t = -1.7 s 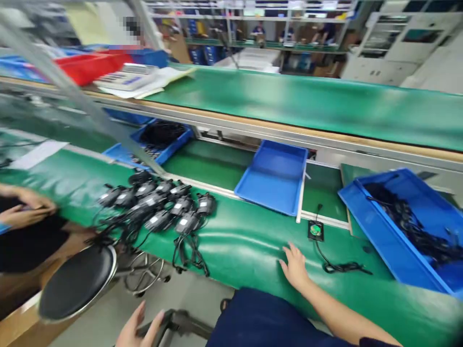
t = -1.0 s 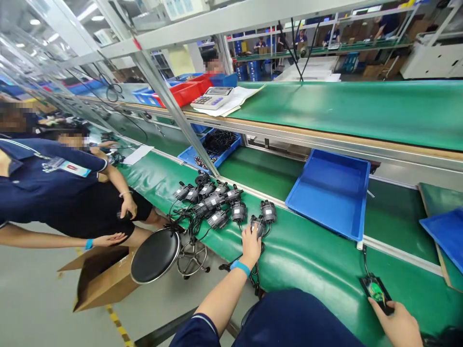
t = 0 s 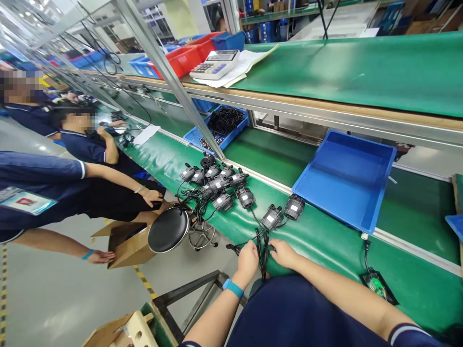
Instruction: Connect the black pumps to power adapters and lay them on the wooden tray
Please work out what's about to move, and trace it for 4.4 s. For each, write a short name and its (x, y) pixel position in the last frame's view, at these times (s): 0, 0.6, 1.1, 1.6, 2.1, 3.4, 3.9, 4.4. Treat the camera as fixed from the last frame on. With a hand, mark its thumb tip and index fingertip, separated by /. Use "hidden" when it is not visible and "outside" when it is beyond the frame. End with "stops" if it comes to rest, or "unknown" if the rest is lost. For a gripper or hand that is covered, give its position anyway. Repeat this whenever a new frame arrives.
black pump with white label: (294, 206) (294, 206) (294, 206) (294, 206) (295, 207) (311, 213) stops
black power adapter with green circuit board: (378, 286) (378, 286) (378, 286) (376, 288) (388, 284) (397, 313) (387, 312) (383, 305)
left hand: (250, 250)/(256, 250) (228, 244)/(231, 237) (270, 262)/(268, 261) (313, 288)/(302, 274) (283, 276)/(282, 268) (333, 288)/(338, 280) (343, 290)/(340, 289) (341, 290)/(336, 295)
right hand: (271, 253)/(266, 247) (260, 260)/(252, 246) (290, 274)/(289, 267) (363, 246)/(370, 243) (360, 276)/(352, 273) (361, 311)/(348, 305) (359, 306)/(351, 307) (357, 309)/(347, 303)

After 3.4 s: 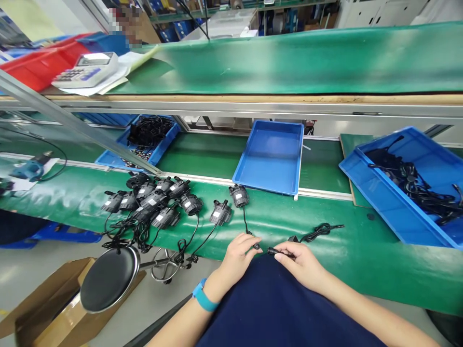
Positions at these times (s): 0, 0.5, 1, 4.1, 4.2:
black pump with white label: (239, 196) (239, 195) (237, 195) (226, 206) (226, 206)
black power adapter with green circuit board: (293, 243) (295, 246) (294, 243) hidden (255, 273)
left hand: (261, 248)/(263, 241) (270, 246)/(270, 247) (269, 247)/(269, 253) (255, 240)/(254, 231) (249, 247)/(236, 228)
right hand: (275, 255)/(271, 256) (281, 252)/(278, 256) (281, 255)/(278, 255) (254, 232)/(260, 235) (242, 227)/(245, 232)

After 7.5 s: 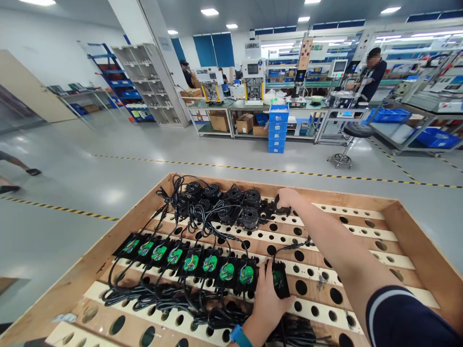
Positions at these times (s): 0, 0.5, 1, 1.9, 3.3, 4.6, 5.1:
black pump with white label: (281, 204) (300, 208) (303, 209) (303, 209) hidden hidden hidden
black power adapter with green circuit board: (279, 280) (281, 279) (283, 280) (270, 276) hidden hidden hidden
left hand: (290, 300)/(270, 262) (292, 303)/(273, 262) (297, 305)/(275, 262) (282, 291)/(273, 257) unknown
right hand: (282, 208)/(279, 200) (300, 211)/(298, 204) (322, 224)/(344, 220) outside unknown

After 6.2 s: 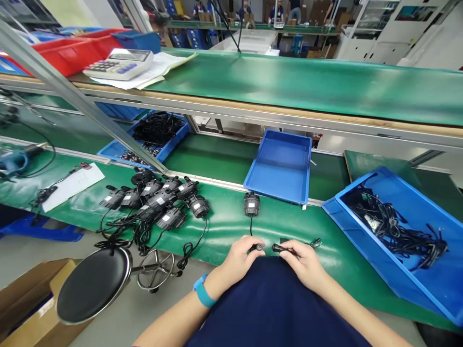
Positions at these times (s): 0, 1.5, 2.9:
left hand: (262, 250)/(264, 247) (275, 260)/(271, 263) (271, 258)/(264, 256)
right hand: (281, 251)/(278, 251) (280, 259)/(277, 257) (266, 254)/(271, 257)

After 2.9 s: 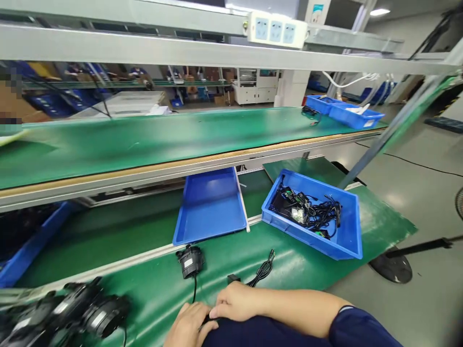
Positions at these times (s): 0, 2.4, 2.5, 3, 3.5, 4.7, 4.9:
black pump with white label: (106, 315) (94, 322) (97, 319) (76, 341) (75, 343) outside (75, 344)
black power adapter with cord: (234, 280) (224, 264) stops
black power adapter with cord: hidden (255, 268) (234, 283) (196, 335) (190, 329) (194, 327) (192, 334)
left hand: (216, 320)/(210, 322) outside outside outside outside/(165, 341) (168, 346)/outside outside
right hand: (209, 320)/(219, 316) (246, 261)/(246, 257) (222, 287)/(225, 290) outside (166, 344)/outside (177, 338)/(182, 337) outside/(177, 344)

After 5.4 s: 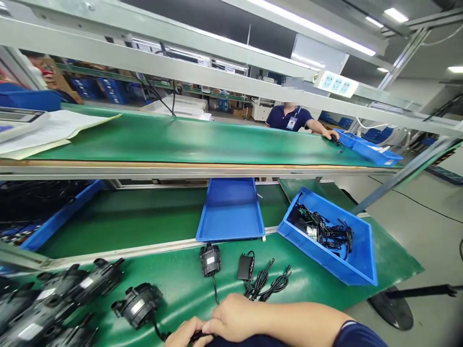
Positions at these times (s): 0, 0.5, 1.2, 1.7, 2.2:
black pump with white label: (131, 311) (135, 309) (124, 320) (138, 312) outside
black power adapter with cord: hidden hidden hidden (246, 331) outside
right hand: (203, 335)/(218, 335) (196, 345)/(212, 336) (197, 340)/(215, 339) (208, 338)/(225, 338) (184, 328)/(186, 346)

